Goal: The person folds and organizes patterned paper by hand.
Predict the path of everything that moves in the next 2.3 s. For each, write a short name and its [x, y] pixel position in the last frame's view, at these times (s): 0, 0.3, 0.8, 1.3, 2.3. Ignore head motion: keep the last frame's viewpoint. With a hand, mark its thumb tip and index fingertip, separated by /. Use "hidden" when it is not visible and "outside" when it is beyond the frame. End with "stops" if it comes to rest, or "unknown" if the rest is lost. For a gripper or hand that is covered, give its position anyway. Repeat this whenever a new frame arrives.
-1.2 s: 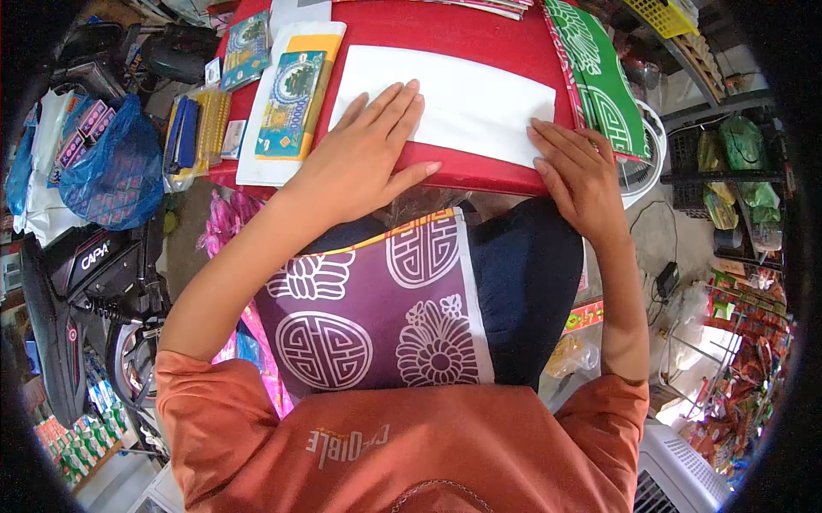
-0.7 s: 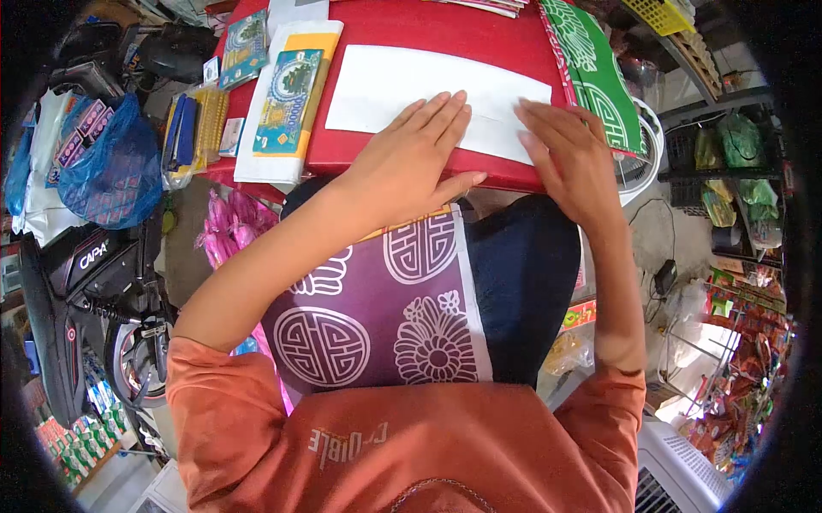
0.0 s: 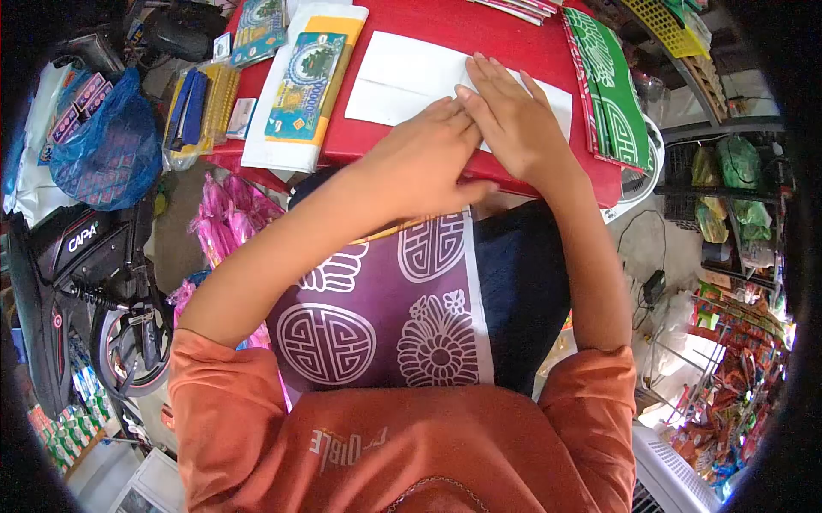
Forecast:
left hand: [486, 181]/[481, 124] [500, 105]/[492, 77] [473, 95]/[450, 47] [443, 84]/[396, 33] [432, 85]/[403, 31]
right hand: [466, 97]/[475, 62] [478, 107]/[475, 69] [480, 99]/[478, 63] [475, 105]/[483, 65] [516, 118]/[542, 80]

